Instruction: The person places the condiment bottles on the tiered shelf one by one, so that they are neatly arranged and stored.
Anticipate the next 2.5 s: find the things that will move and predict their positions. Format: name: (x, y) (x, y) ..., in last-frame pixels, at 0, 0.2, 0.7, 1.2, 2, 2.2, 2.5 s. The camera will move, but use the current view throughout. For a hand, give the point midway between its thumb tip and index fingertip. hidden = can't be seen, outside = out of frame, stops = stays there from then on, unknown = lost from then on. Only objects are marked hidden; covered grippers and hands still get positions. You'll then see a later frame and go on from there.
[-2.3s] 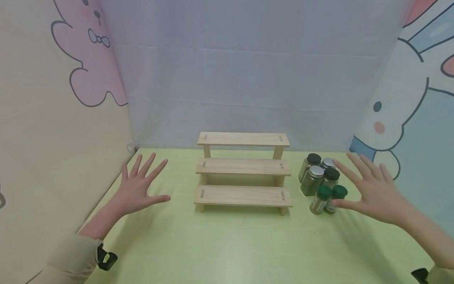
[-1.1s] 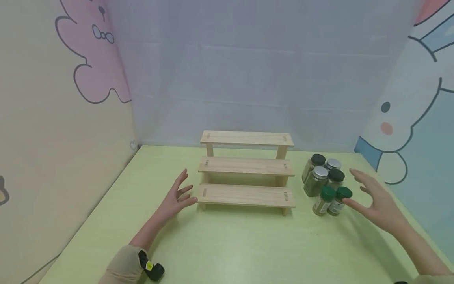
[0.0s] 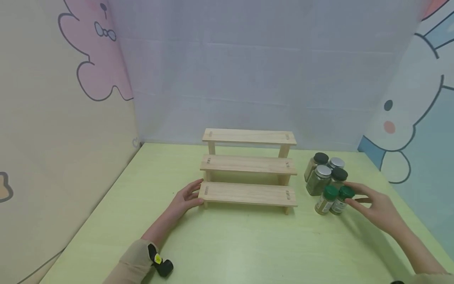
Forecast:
green-capped spice bottle: (341, 200) (341, 200) (349, 191) (357, 169) (315, 127) (299, 120) (277, 111)
right hand: (343, 193) (343, 192) (352, 183) (360, 160) (317, 115) (301, 106) (280, 99)

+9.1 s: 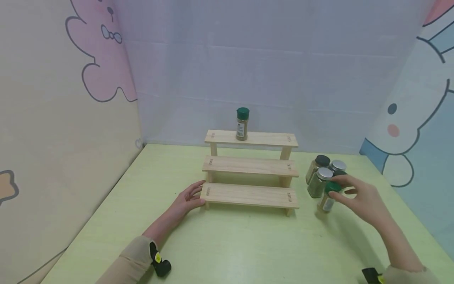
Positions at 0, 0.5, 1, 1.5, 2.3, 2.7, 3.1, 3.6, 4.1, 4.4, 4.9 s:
green-capped spice bottle: (329, 197) (326, 180) (311, 159) (292, 136) (274, 122) (269, 125) stops
right hand: (328, 187) (328, 169) (314, 148) (293, 123) (274, 109) (270, 111) (269, 113) (269, 113) (269, 113) (270, 112) (284, 118)

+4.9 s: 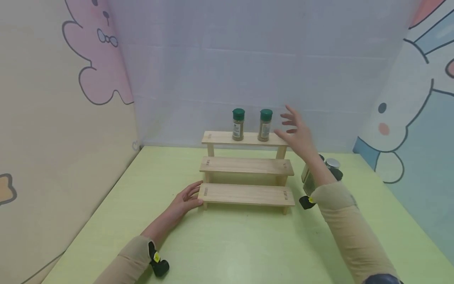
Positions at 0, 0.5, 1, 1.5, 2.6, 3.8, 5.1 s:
silver-lidded jar of green herbs: (309, 185) (309, 185) (309, 185) (309, 185) (315, 181) (315, 171) (270, 161)
right hand: (279, 118) (302, 127) (315, 145) (316, 162) (315, 173) (315, 161) (269, 151)

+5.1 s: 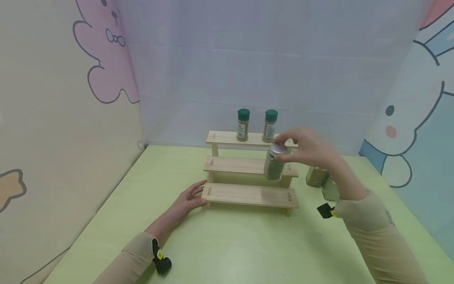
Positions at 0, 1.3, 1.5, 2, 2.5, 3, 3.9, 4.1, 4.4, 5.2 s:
silver-lidded jar of green herbs: (275, 162) (241, 153) stops
right hand: (273, 152) (238, 141) (238, 141) (238, 140) (238, 141) (238, 142) (252, 134) (262, 130) (278, 128) (315, 141)

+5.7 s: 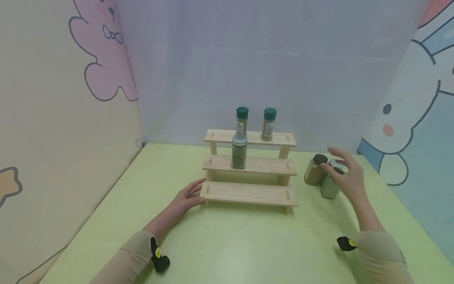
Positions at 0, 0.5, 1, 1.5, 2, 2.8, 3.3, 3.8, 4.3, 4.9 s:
black-lidded jar of pale spice: (330, 186) (330, 186) (333, 183) (332, 186) (333, 187) (332, 185) (335, 172) (321, 171) (303, 163) (285, 152)
right hand: (325, 157) (329, 167) (331, 172) (330, 176) (333, 179) (332, 173) (334, 161) (321, 161) (304, 154) (286, 143)

